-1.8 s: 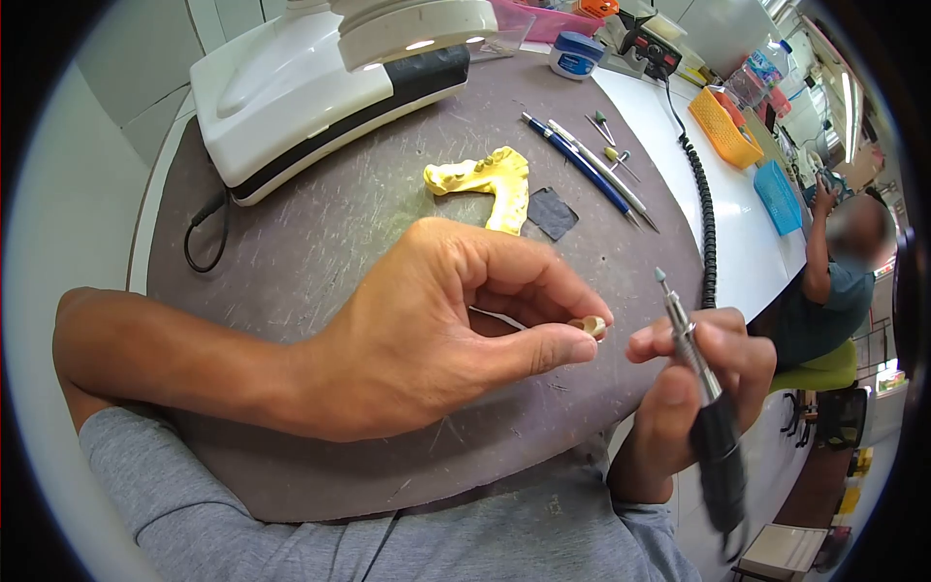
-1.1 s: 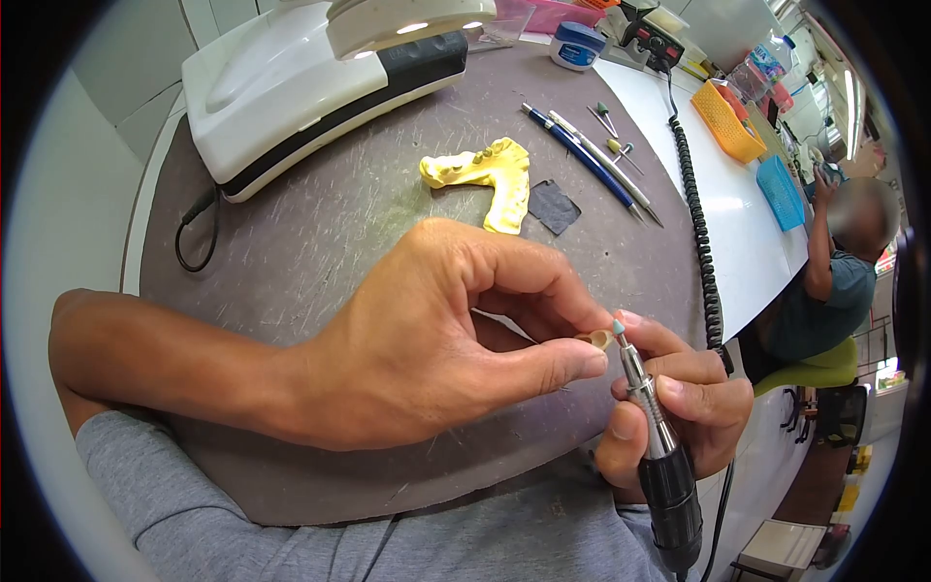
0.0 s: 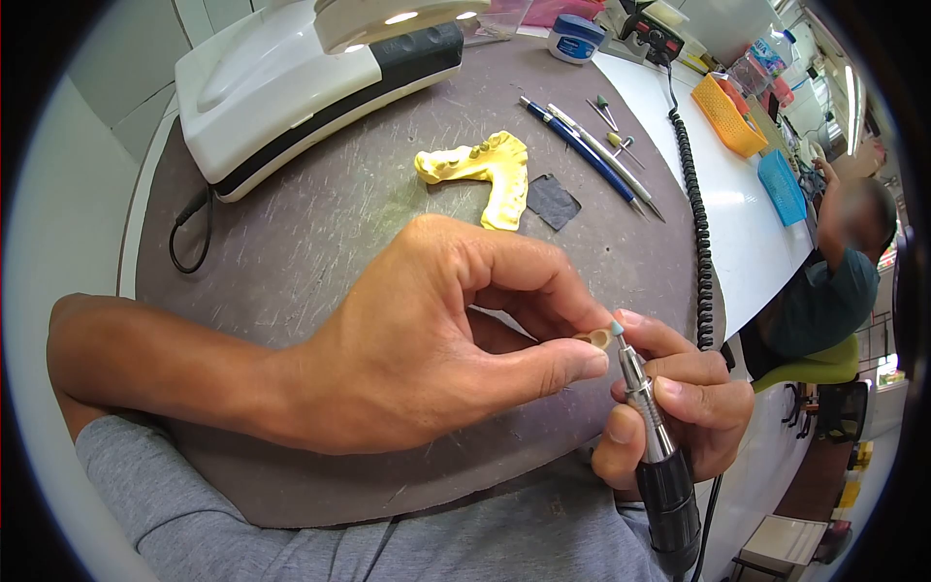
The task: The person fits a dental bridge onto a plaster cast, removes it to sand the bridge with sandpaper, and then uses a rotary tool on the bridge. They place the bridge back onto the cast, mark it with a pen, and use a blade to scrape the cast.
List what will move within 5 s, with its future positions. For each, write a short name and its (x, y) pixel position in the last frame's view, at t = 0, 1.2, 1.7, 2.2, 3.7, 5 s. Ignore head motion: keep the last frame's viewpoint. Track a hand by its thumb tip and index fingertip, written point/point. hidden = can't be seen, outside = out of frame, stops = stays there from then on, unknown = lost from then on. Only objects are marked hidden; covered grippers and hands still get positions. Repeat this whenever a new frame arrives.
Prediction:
black and silver rotary tool: (658, 451) (704, 446) (715, 467) (687, 462) (673, 460) (669, 454)
left hand: (576, 369)/(588, 337) (584, 366)/(605, 323) (590, 359)/(615, 330) (604, 320)/(610, 334) (602, 324)/(605, 342) (600, 328)/(605, 340)
right hand: (576, 422)/(670, 379) (583, 369)/(666, 350) (626, 399)/(684, 342) (592, 402)/(679, 373) (590, 412)/(662, 379) (575, 406)/(660, 369)

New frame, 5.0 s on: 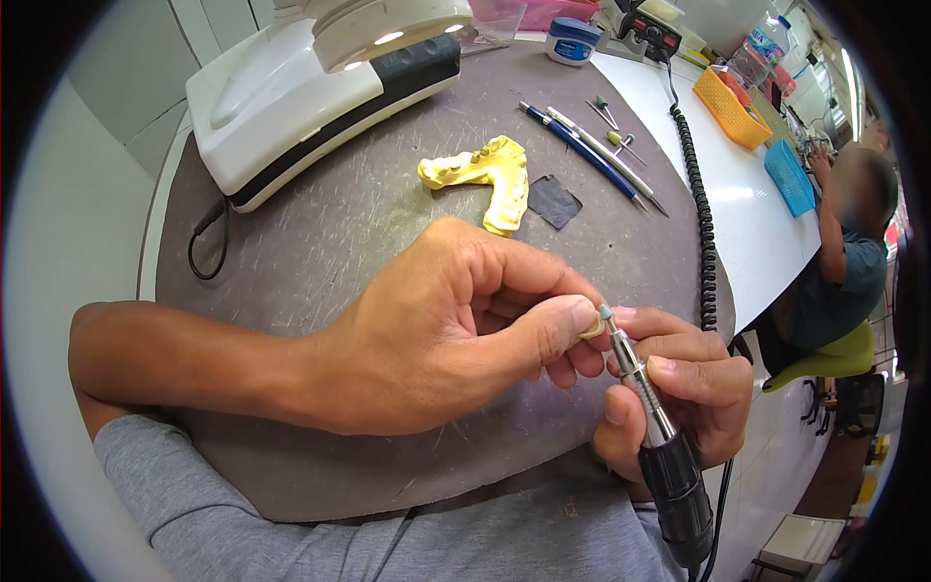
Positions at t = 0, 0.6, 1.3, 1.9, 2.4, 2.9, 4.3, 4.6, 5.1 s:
small tooth-colored dental bridge: (591, 326) (590, 326) (589, 327) (584, 321) (517, 249) (486, 220) (619, 217) (602, 167) (544, 170)
black and silver rotary tool: (663, 441) (662, 444) (660, 445) (708, 443) (727, 175) (607, 107) stops
yellow plaster dental cast: (490, 169) (490, 169) (490, 169) (490, 169) (490, 169) hidden (469, 191) (477, 153) (497, 170)
left hand: (595, 319)/(605, 333) (595, 319)/(605, 333) (595, 322)/(605, 335) (589, 315)/(600, 330) (535, 286)/(560, 241) (494, 236)/(513, 147) (466, 154)/(471, 114) (485, 174)/(488, 115) (488, 147)/(510, 117)
right hand: (576, 399)/(658, 359) (575, 398)/(660, 364) (577, 401)/(661, 366) (640, 399)/(704, 351) (706, 191)/(706, 178) (533, 222)/(557, 178) (633, 223)/(628, 201) (601, 179)/(602, 153) (535, 187)/(543, 160)

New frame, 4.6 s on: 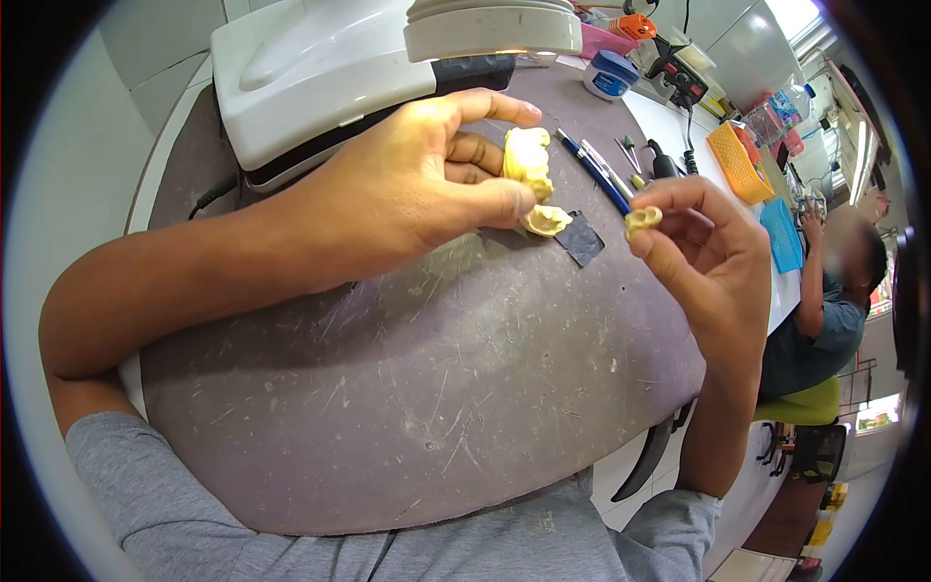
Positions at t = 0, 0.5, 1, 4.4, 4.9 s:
small tooth-colored dental bridge: (642, 220) (592, 213) (581, 212) (578, 229) (586, 224)
yellow plaster dental cast: (531, 182) (554, 206) (556, 209) (560, 206) (565, 206)
left hand: (538, 207)/(540, 142) (556, 184)/(566, 152) (567, 209)/(567, 154) unknown
right hand: (639, 231)/(643, 206) (585, 230)/(589, 202) (576, 232)/(578, 202) (572, 224)/(576, 196) (591, 211)/(585, 204)

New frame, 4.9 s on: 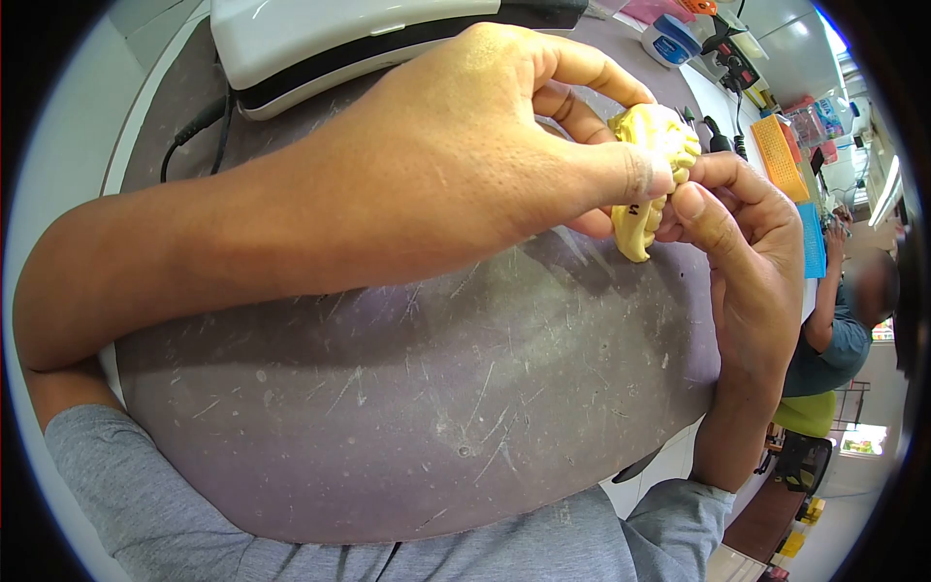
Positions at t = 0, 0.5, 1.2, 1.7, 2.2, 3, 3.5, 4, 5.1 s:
small tooth-colored dental bridge: (669, 201) (669, 198) (681, 176) (673, 187) (673, 201) (671, 206) (687, 199) (730, 229) (726, 266)
yellow plaster dental cast: (650, 175) (650, 178) (659, 167) (649, 173) (648, 184) (655, 175) (658, 166) (666, 220) (642, 266)
right hand: (681, 187)/(666, 177) (674, 199)/(663, 187) (669, 195)/(661, 174) (663, 203)/(660, 185) (663, 211)/(661, 192) (661, 227)/(652, 208) (648, 250)/(658, 202) (681, 286)/(712, 221) (671, 323)/(698, 239)

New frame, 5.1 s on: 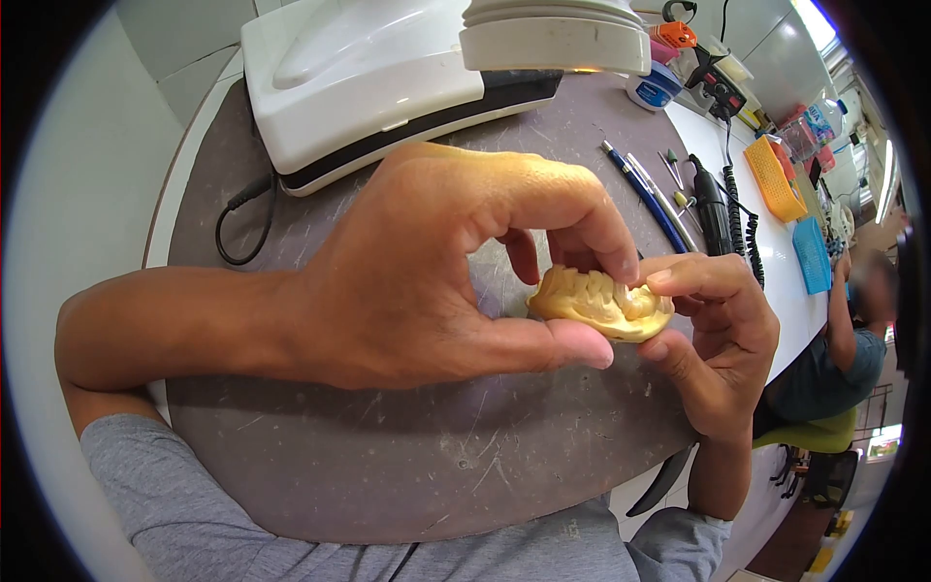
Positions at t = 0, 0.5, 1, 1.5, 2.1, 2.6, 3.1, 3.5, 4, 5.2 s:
small tooth-colored dental bridge: (636, 301) (586, 327) (615, 335) (616, 341) (616, 341) (630, 290) stops
yellow plaster dental cast: (599, 307) (579, 344) (584, 326) (584, 336) (587, 337) (594, 330) (576, 309) (572, 307) (602, 344) (606, 373)
silver scalpel: (665, 207) (665, 207) (665, 207) (665, 207) (665, 207) (665, 207) (668, 206) (761, 280) (672, 493) (641, 496)
left hand: (573, 366)/(611, 273) (559, 375)/(580, 318) (552, 390)/(600, 279) (555, 400)/(600, 289) (562, 398)/(601, 291) (555, 362)/(584, 289) (545, 337)/(558, 298) (518, 322)/(633, 237) (572, 391)/(650, 285) (565, 403)/(653, 323)
right hand: (633, 351)/(654, 278) (615, 361)/(625, 312) (621, 365)/(618, 330) (619, 383)/(618, 347) (618, 368)/(622, 346) (649, 302)/(650, 280) (695, 242)/(692, 221) (750, 278)/(771, 250) (606, 455)/(674, 442) (607, 447)/(639, 449)

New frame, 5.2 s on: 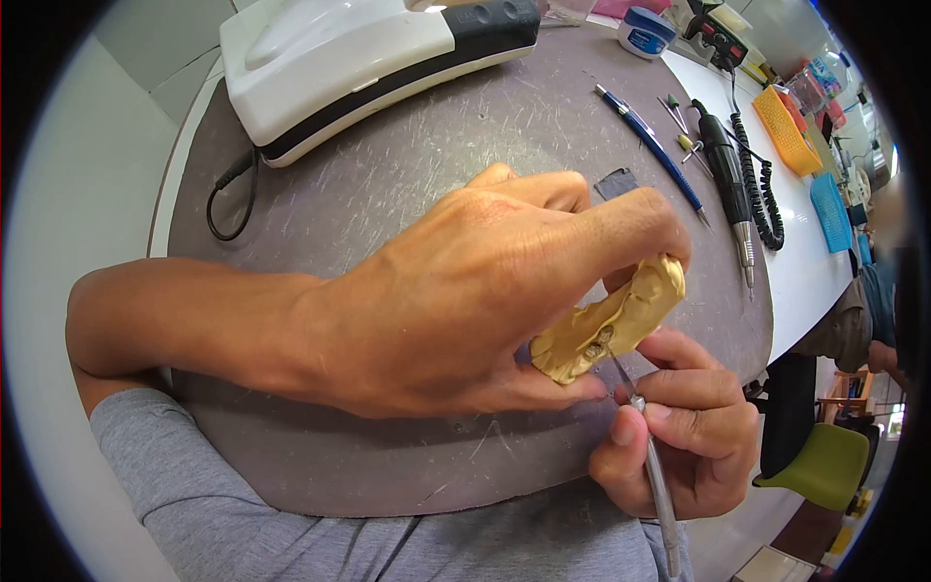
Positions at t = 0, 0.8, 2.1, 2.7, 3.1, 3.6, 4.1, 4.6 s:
yellow plaster dental cast: (611, 320) (609, 323) (610, 327) (609, 324) (570, 243) (567, 221) (586, 182) (609, 164)
silver scalpel: (652, 463) (650, 457) (650, 457) (652, 459) (809, 358) (671, 175) (643, 148) (643, 148)
left hand: (569, 357)/(658, 259) (567, 359)/(659, 262) (566, 355)/(655, 272) (561, 354)/(655, 271) (562, 290)/(625, 146) (628, 132)/(592, 146) (628, 236)/(602, 119) (608, 79)/(626, 94)
right hand: (616, 406)/(653, 408) (607, 410)/(648, 409) (611, 410)/(650, 411) (602, 407)/(650, 405) (760, 323)/(785, 279) (704, 237)/(712, 188) (621, 263)/(635, 196) (615, 230)/(640, 175)

